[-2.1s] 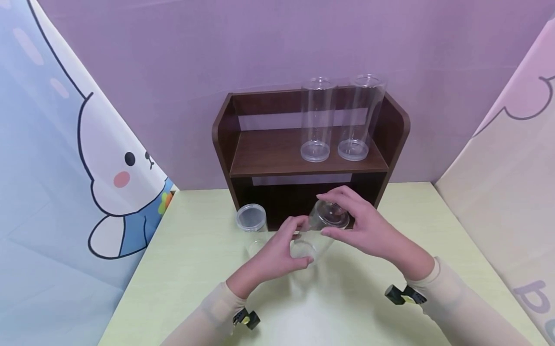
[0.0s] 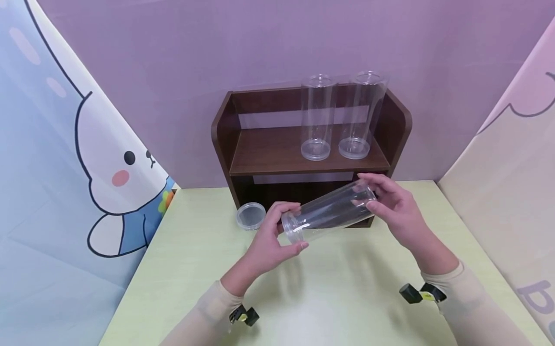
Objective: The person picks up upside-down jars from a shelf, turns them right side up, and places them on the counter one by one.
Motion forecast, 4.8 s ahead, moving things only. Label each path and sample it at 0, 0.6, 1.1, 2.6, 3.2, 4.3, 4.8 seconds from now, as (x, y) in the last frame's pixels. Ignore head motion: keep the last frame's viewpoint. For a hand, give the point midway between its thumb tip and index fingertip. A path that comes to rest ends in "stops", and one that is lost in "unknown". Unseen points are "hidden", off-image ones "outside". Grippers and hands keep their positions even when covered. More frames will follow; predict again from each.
clear plastic jar with lid: (329, 211) (324, 211) (319, 210) (306, 212) (306, 214) (291, 215) (290, 221)
left hand: (302, 225) (293, 216) (285, 208) (293, 199) (296, 200) (296, 197) (296, 206)
right hand: (361, 191) (355, 202) (350, 207) (327, 231) (325, 235) (332, 239) (333, 240)

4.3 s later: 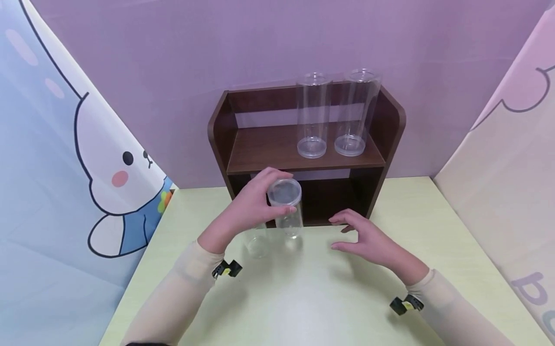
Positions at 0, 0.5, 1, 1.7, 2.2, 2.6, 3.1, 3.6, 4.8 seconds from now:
clear plastic jar with lid: (288, 212) (287, 218) (289, 225) (284, 227) stops
left hand: (293, 194) (293, 203) (291, 210) (287, 213) (285, 213) (284, 210) (262, 200) (238, 203) (227, 212)
right hand: (330, 236) (330, 237) (331, 238) (332, 239) (332, 241) (333, 240) (338, 229) (345, 222) (378, 190)

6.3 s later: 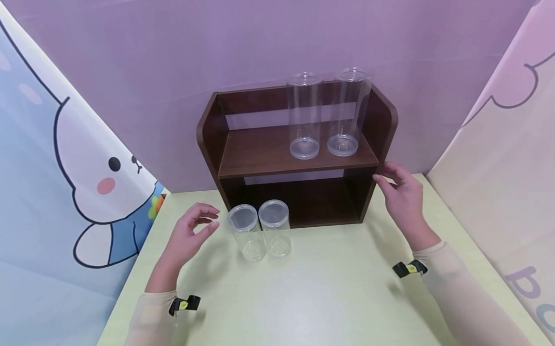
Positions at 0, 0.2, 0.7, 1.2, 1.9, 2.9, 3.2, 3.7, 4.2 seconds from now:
clear plastic jar with lid: (304, 116) (304, 116) (304, 116) (304, 116) (304, 116) (304, 117) (302, 119) (291, 134) (288, 157)
left hand: (216, 217) (218, 215) (246, 194) (276, 148) (294, 133) (301, 126) (300, 128) (290, 146) (288, 169)

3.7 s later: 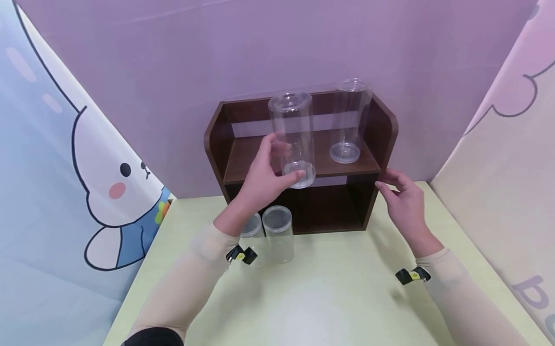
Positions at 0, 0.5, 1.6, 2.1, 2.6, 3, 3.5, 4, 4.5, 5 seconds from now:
clear plastic jar with lid: (294, 140) (291, 163) (296, 200) (298, 210) (309, 228) (313, 240) (316, 241) (311, 230) (305, 222) (303, 220)
left hand: (293, 152) (291, 174) (294, 212) (296, 222) (305, 237) (308, 249) (306, 250) (292, 240) (279, 231) (273, 226)
right hand: (377, 177) (377, 178) (377, 179) (372, 182) (325, 199) (314, 217) (321, 215) (336, 206) (339, 207) (339, 210)

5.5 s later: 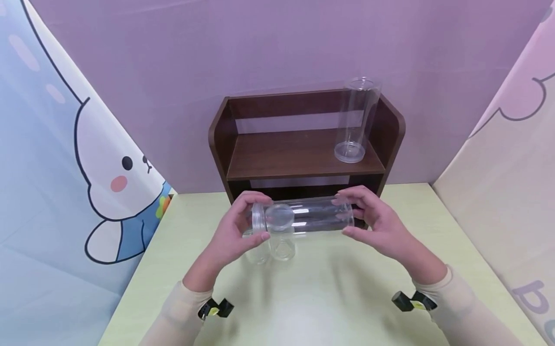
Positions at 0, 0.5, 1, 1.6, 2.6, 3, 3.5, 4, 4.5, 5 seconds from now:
clear plastic jar with lid: (304, 217) (302, 214) (305, 215) (309, 215) (311, 216) (317, 214) (323, 208) (326, 204) (322, 208) (320, 210)
left hand: (268, 218) (265, 205) (274, 207) (288, 205) (292, 204) (287, 205) (268, 204) (246, 201) (230, 196) (217, 179)
right hand: (339, 214) (335, 219) (327, 223) (318, 223) (320, 227) (324, 224) (327, 219) (328, 214) (324, 219) (323, 222)

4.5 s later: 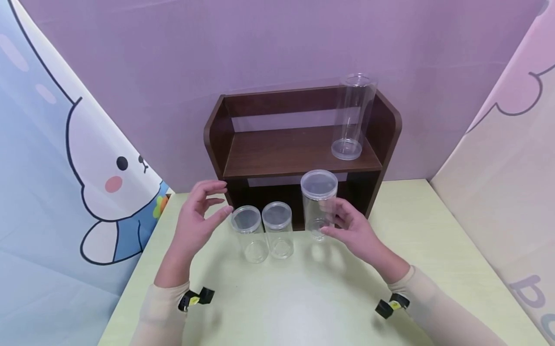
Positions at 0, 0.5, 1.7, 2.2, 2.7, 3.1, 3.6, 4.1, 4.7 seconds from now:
clear plastic jar with lid: (319, 207) (318, 209) (318, 211) (315, 217) (312, 224) (312, 230) stops
left hand: (226, 196) (213, 179) (214, 164) stops
right hand: (322, 217) (320, 220) (320, 224) (317, 227) (315, 233) (314, 237) stops

